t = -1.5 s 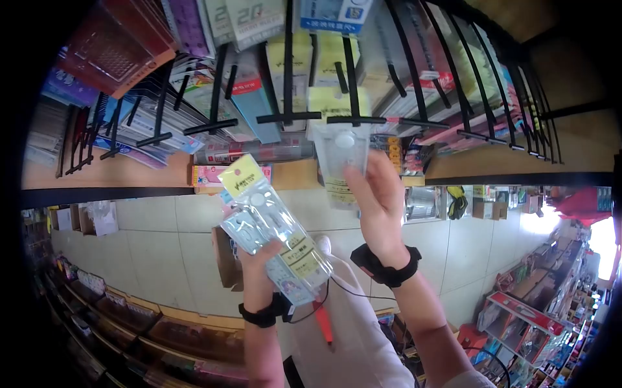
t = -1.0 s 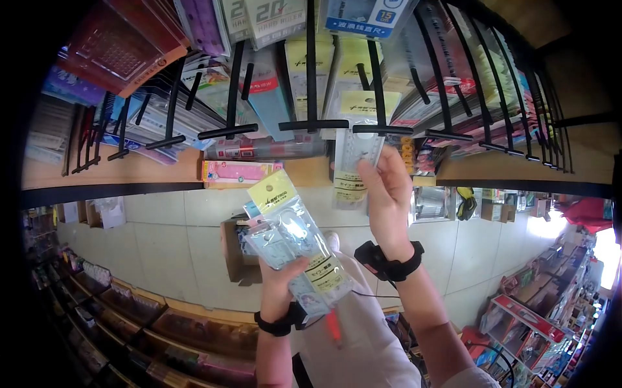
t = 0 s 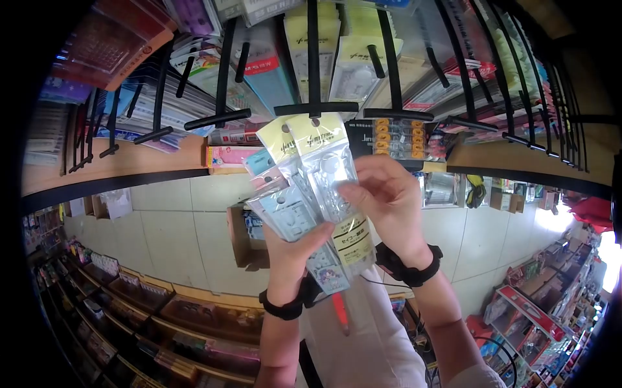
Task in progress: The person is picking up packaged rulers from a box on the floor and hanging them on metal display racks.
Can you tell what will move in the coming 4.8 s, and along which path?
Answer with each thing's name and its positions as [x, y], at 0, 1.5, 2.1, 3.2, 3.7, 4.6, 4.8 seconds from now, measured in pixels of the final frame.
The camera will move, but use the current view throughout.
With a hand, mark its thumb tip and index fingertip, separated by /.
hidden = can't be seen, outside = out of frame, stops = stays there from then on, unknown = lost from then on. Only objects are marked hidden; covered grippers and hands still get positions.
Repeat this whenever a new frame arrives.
yellow-topped clear ruler pack: [335, 189] [364, 74] [364, 74] hidden hidden hidden hidden
yellow-topped clear ruler pack: [294, 175] [314, 198] [375, 131] [363, 79] stops
bundle of cartoon stencil ruler packs: [299, 231] [292, 240] [280, 238] [298, 230] [424, 328] [510, 324] [508, 324]
left hand: [329, 221]/[305, 184] [322, 235]/[295, 204] [292, 223]/[266, 188] [314, 212]/[295, 196] outside/[369, 307] outside/[432, 374] outside
right hand: [345, 185]/[350, 168] [331, 206]/[332, 184] [385, 145]/[393, 131] [320, 287]/[320, 220] [397, 379]/[422, 301] outside/[463, 350] [437, 387]/[463, 346]

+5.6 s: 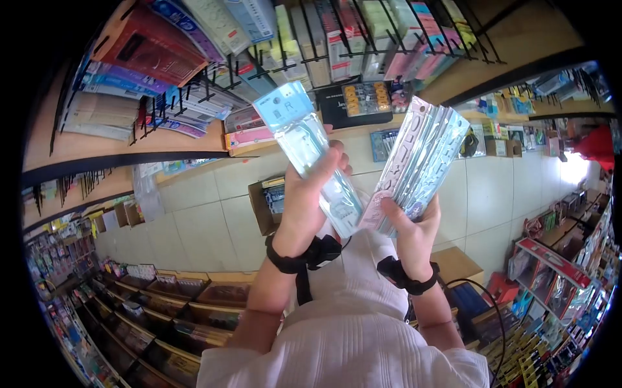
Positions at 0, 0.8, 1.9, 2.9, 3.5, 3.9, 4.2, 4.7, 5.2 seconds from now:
bundle of cartoon stencil ruler packs: [420, 167] [351, 201] [363, 176] [242, 127] [260, 114] [249, 102] [246, 99] [216, 98] [186, 115]
blue-topped ruler pack: hidden hidden hidden [215, 48] outside outside [245, 4] outside hidden
blue-topped ruler pack: hidden hidden hidden hidden hidden hidden hidden [237, 53] [202, 80]
left hand: [332, 151]/[329, 127] [337, 181]/[345, 169] [398, 218]/[362, 164] [250, 140]/[266, 104] [276, 114]/[282, 91] [253, 118]/[305, 92] [289, 114]/[287, 73] [268, 89]/[255, 69] [224, 101]/[220, 86]
right hand: [387, 200]/[407, 174] [364, 248]/[365, 205] [360, 236]/[368, 197] [266, 26]/[264, 21] outside outside outside outside outside

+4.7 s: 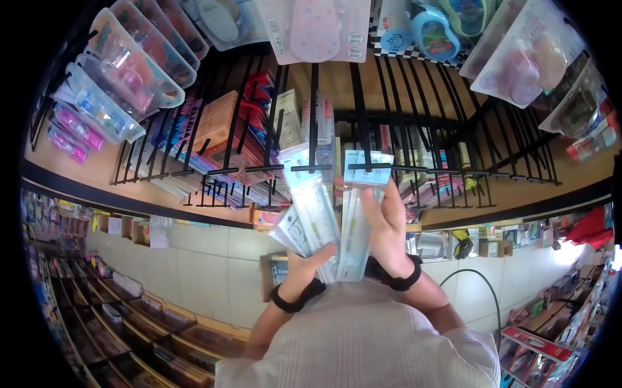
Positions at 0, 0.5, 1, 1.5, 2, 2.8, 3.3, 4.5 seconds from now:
bundle of cartoon stencil ruler packs: [296, 238] [269, 237] [271, 232] [275, 231] [275, 235] [283, 235] [301, 234] [271, 233]
blue-topped ruler pack: [360, 215] [365, 194] [368, 194] [369, 184] [365, 182] [353, 126] [352, 93] [352, 93]
blue-topped ruler pack: [315, 209] [284, 214] [289, 214] [296, 213] [296, 213] [305, 214] [349, 209] [357, 189]
pink-topped ruler pack: hidden hidden hidden hidden hidden hidden [318, 207] [290, 212]
left hand: [333, 246]/[324, 223] [300, 240]/[295, 221] [303, 237]/[296, 218] [308, 238]/[298, 218] [310, 238]/[303, 218] [319, 242]/[312, 220] [337, 247]/[323, 216] [310, 241]/[301, 217]
right hand: [367, 187]/[359, 172] [379, 168]/[358, 164] [371, 169]/[359, 156] [369, 158]/[355, 155] [365, 157]/[349, 153] [366, 130]/[378, 115] [348, 202]/[356, 186] [360, 163]/[362, 152]

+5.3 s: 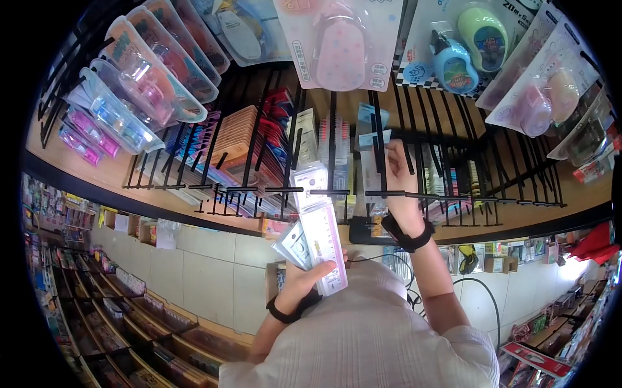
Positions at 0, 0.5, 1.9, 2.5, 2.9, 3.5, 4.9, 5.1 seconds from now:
bundle of cartoon stencil ruler packs: [295, 248] [316, 250] [285, 244] [315, 247] [300, 241] [303, 244] [303, 250] [303, 250]
blue-topped ruler pack: [373, 173] [373, 132] [373, 132] [373, 132] [373, 132] [373, 132] hidden hidden
pink-topped ruler pack: [322, 231] [345, 232] [376, 213] [371, 161] [371, 161] hidden hidden hidden
blue-topped ruler pack: hidden hidden [303, 224] [341, 224] [371, 216] [370, 173] hidden hidden
pink-topped ruler pack: hidden hidden hidden hidden [324, 228] [327, 227] [373, 183] [374, 160]
left hand: [331, 261]/[328, 233] [351, 268]/[346, 240] [319, 244]/[310, 225] [349, 259]/[333, 230] [334, 247]/[329, 228] [336, 250]/[331, 230] [334, 252]/[327, 233] [333, 254]/[325, 234]
right hand: [377, 149]/[378, 142] [349, 215]/[354, 204] [379, 192]/[388, 187] [337, 225]/[353, 204] [374, 199]/[379, 194] [377, 157]/[395, 149] [372, 170]/[381, 164] [357, 201]/[372, 186]

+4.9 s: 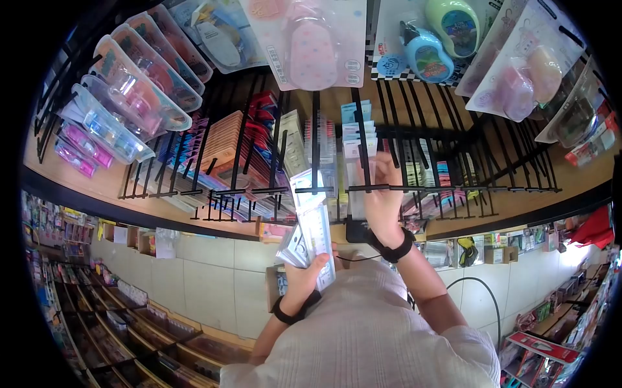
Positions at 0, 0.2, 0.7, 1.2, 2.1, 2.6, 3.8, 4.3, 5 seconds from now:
bundle of cartoon stencil ruler packs: [295, 250] [295, 250] [287, 244] [287, 246] [301, 249] [295, 252] [277, 255] [286, 257] [286, 255]
pink-topped ruler pack: [360, 179] [358, 156] [358, 156] hidden hidden hidden hidden hidden hidden
blue-topped ruler pack: [315, 229] [316, 230] [351, 214] [361, 209] [356, 152] [356, 152] [356, 152] hidden hidden
pink-topped ruler pack: hidden hidden [304, 225] [305, 226] [332, 230] [337, 232] [361, 213] [359, 179] hidden
blue-topped ruler pack: hidden hidden hidden hidden hidden hidden [308, 222] [318, 225] [357, 202]
left hand: [326, 250]/[319, 232] [325, 252]/[317, 233] [319, 247]/[309, 228] [318, 246]/[308, 227] [331, 250]/[316, 226] [323, 249]/[314, 239] [302, 241]/[286, 233] [316, 245]/[298, 236] [314, 241]/[295, 234]
right hand: [359, 167]/[367, 160] [345, 198]/[359, 182] [355, 210]/[362, 207] [365, 197]/[370, 196] [334, 222]/[343, 206] [346, 218]/[350, 215] [368, 199]/[377, 200] [373, 164]/[389, 166] [369, 181]/[366, 191]

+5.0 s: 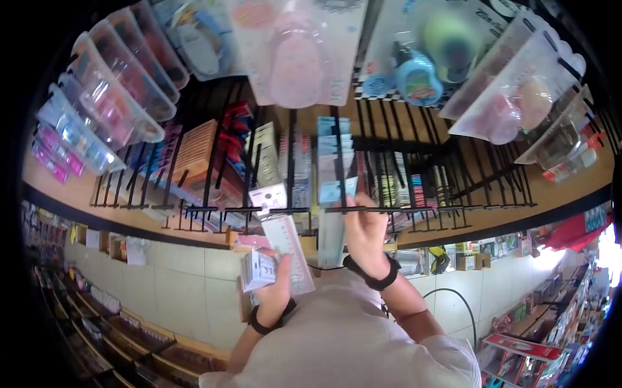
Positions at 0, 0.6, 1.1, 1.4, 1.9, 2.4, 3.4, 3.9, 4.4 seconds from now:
bundle of cartoon stencil ruler packs: [259, 271] [266, 270] [275, 265] stops
blue-topped ruler pack: [333, 223] [328, 188] [335, 168] [335, 168] [335, 168] [335, 168] [335, 168] [335, 168] hidden
pink-topped ruler pack: [284, 241] [291, 243] [304, 235] [328, 205] [315, 212] [321, 209] [330, 222] [329, 221] [326, 196]
left hand: [287, 256]/[268, 250] [294, 258]/[277, 253] [301, 255]/[289, 251] [296, 252]/[286, 246] [294, 256]/[286, 251] [294, 255]/[284, 246] [292, 255]/[282, 246] [293, 256]/[283, 247] [296, 259]/[285, 248]
right hand: [343, 198]/[340, 208] [336, 174]/[343, 183] [315, 228]/[317, 228] [340, 209]/[344, 203] [325, 221]/[333, 215] [341, 201]/[325, 177] [353, 198]/[346, 176] [347, 205]/[342, 197] [338, 186]/[340, 155]

